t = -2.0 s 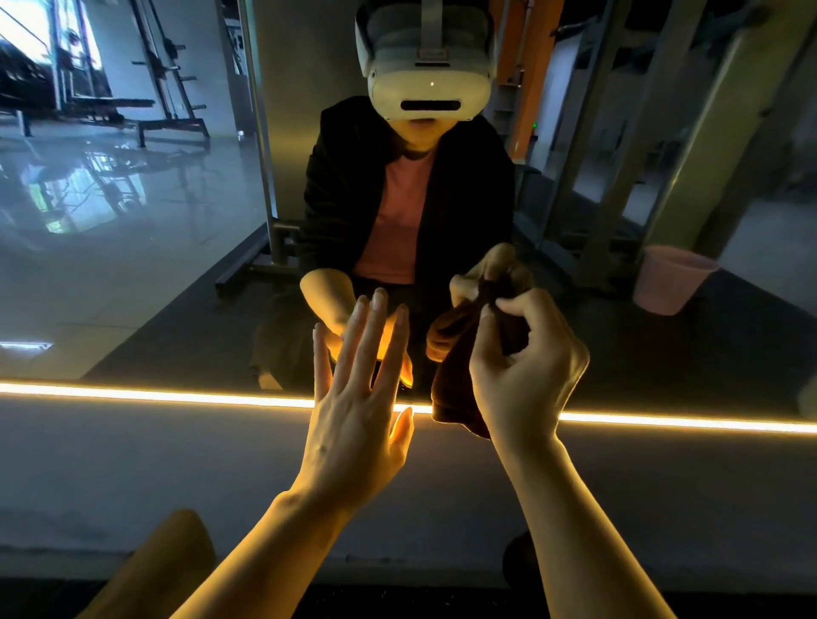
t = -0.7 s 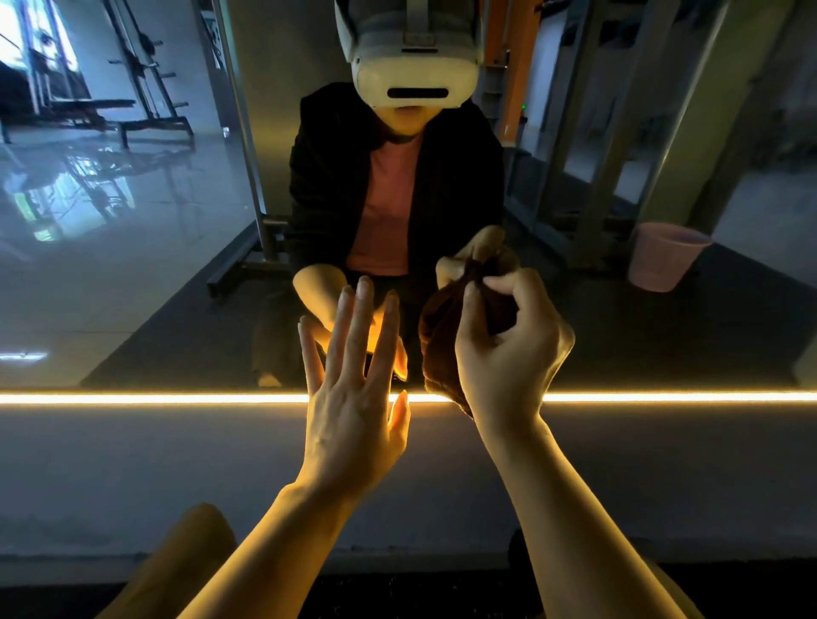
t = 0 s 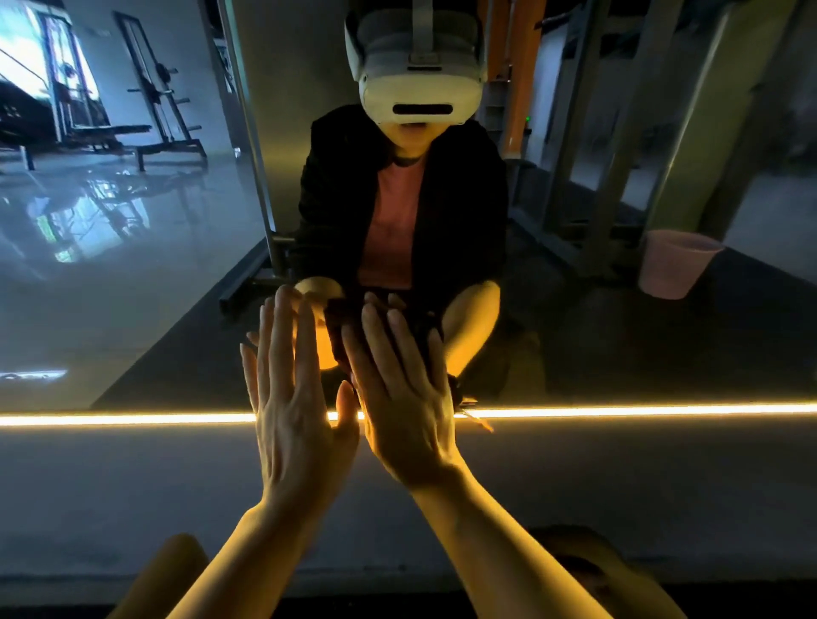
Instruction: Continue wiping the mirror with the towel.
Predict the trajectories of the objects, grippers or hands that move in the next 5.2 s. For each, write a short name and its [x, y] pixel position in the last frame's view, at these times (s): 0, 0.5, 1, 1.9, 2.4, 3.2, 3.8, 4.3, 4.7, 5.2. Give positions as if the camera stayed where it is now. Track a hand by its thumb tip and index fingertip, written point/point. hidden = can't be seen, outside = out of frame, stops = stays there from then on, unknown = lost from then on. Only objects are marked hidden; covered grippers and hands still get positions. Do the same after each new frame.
dark brown towel: [389, 342] [642, 320] [497, 329] [395, 220] outside outside outside outside outside outside
left hand: [339, 376]/[294, 300] [451, 394]/[425, 321] [345, 401]/[322, 312] [264, 401]/[208, 297] [139, 237]/[19, 27] outside outside outside unknown
right hand: [356, 366]/[351, 321] [647, 318]/[700, 282] [462, 326]/[519, 284] [370, 247]/[396, 181] outside outside unknown

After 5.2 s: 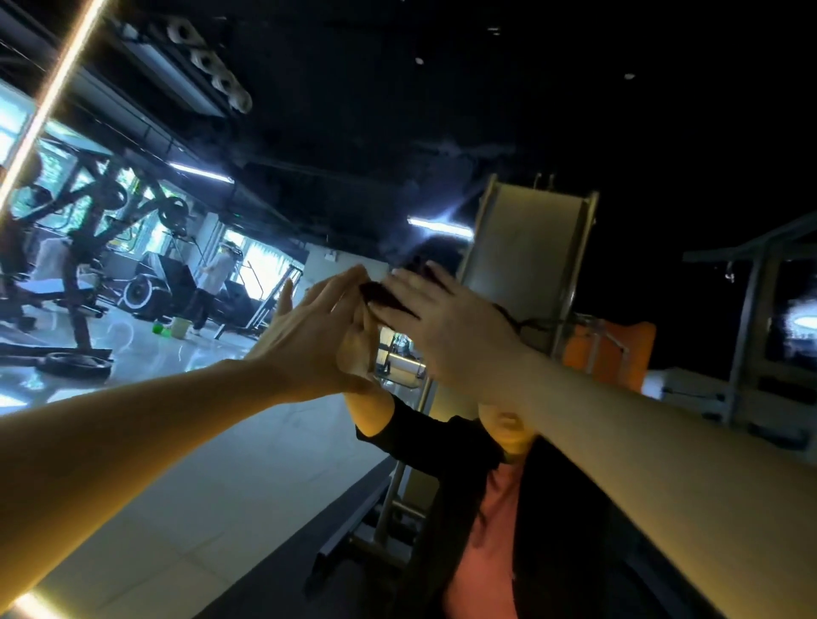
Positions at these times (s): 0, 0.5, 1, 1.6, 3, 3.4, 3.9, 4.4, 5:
dark brown towel: [406, 296] [472, 188] [494, 134] [433, 275] [757, 482] outside outside outside [385, 548]
left hand: [385, 389]/[371, 267] [384, 300]/[354, 204] [364, 303]/[324, 208] [359, 443]/[292, 333] outside/[467, 558] outside outside outside/[219, 605] outside
right hand: [420, 329]/[384, 297] [468, 219]/[445, 175] [479, 159]/[473, 108] [429, 313]/[405, 265] [743, 504]/[737, 440] outside outside outside [376, 578]/[362, 515]

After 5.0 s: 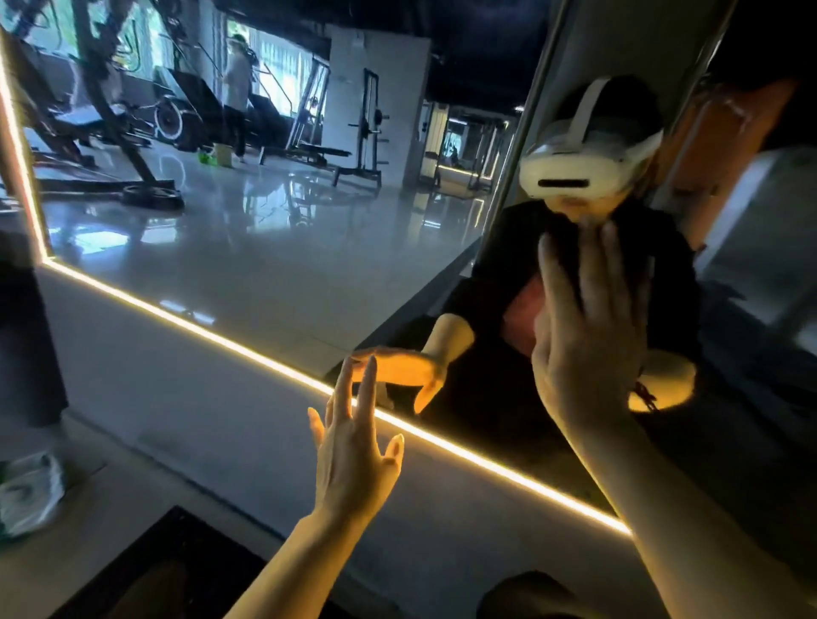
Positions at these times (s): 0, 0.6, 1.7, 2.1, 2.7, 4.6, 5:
dark brown towel: [587, 268] [473, 237] [322, 263] [327, 219] [323, 96] hidden hidden
left hand: [402, 437]/[375, 350] [339, 385]/[319, 300] [288, 285]/[280, 184] [249, 311]/[255, 215] [279, 132]/[255, 4] unknown
right hand: [572, 298]/[557, 236] [465, 269]/[450, 209] [328, 297]/[298, 262] [322, 239]/[298, 196] [326, 133]/[292, 82] unknown

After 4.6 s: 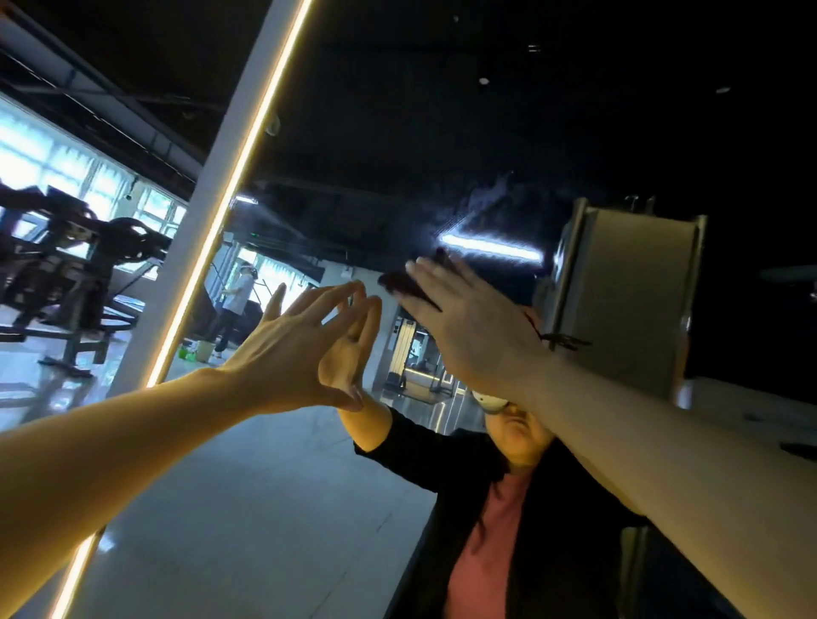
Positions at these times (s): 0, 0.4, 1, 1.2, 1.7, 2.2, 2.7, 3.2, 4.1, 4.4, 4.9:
dark brown towel: hidden hidden [349, 301] [394, 340] [410, 436] outside outside [301, 453] [126, 594] [130, 513] [174, 481]

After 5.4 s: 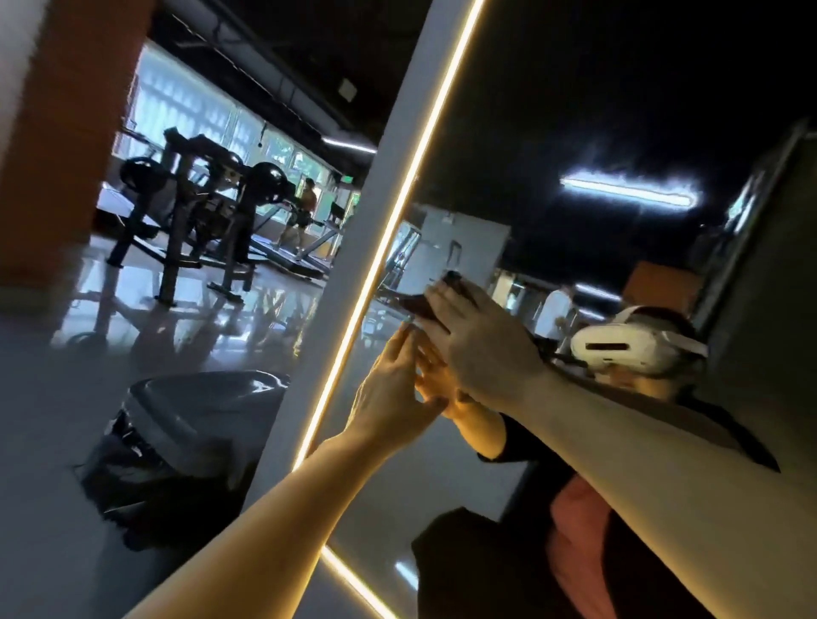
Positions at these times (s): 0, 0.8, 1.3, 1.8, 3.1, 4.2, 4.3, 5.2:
dark brown towel: [440, 304] [606, 385] [429, 227] [456, 117] [516, 35] outside [609, 8] outside
left hand: [455, 398]/[424, 317] [516, 510]/[499, 412] [393, 283]/[379, 233] [443, 206]/[431, 153] [507, 66]/[461, 40] [547, 125]/[511, 95] [538, 124]/[520, 82] [600, 72]/[557, 47]
right hand: [443, 335]/[433, 313] [568, 445]/[590, 373] [407, 255]/[417, 212] [446, 151]/[457, 101] [535, 50]/[521, 59] [623, 43]/outside [608, 53]/[599, 4] outside

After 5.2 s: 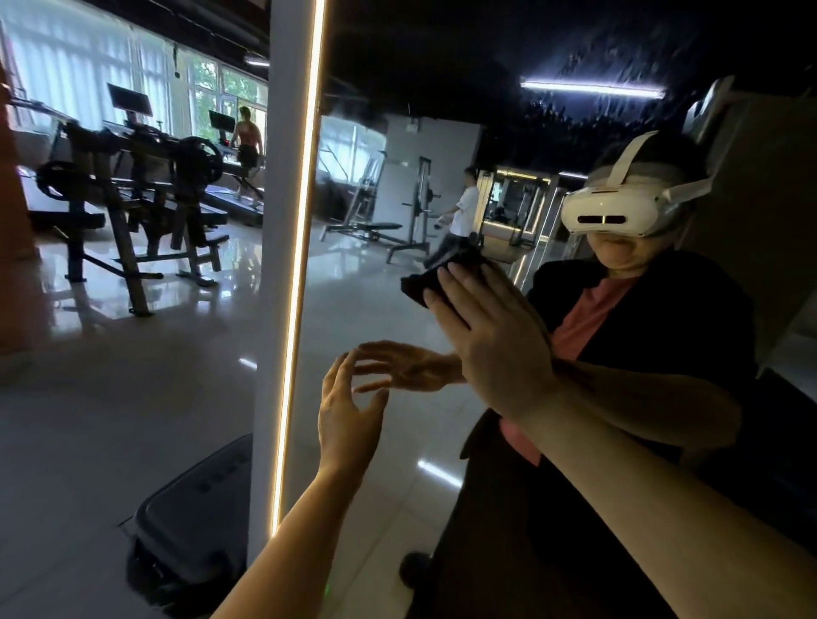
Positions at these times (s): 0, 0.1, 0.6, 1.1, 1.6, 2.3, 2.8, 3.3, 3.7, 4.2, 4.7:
dark brown towel: [449, 281] [431, 326] [420, 237] outside [558, 28] [344, 69] outside outside outside [340, 77] [508, 139]
left hand: [384, 389]/[355, 347] [386, 381]/[367, 335] [411, 351]/[392, 298] [501, 305]/[478, 231] [433, 222]/[398, 172] [369, 227]/[329, 167] [537, 156]/[525, 57] [460, 88]/[420, 28] [369, 103]/[298, 34] [367, 171]/[302, 120] [460, 223]/[441, 155]
right hand: [462, 315]/[440, 284] [446, 362]/[419, 336] [431, 269]/[410, 241] [808, 211]/outside [513, 91]/[535, 7] [330, 109]/[313, 60] outside outside outside [337, 121]/[327, 86] [516, 182]/[487, 144]

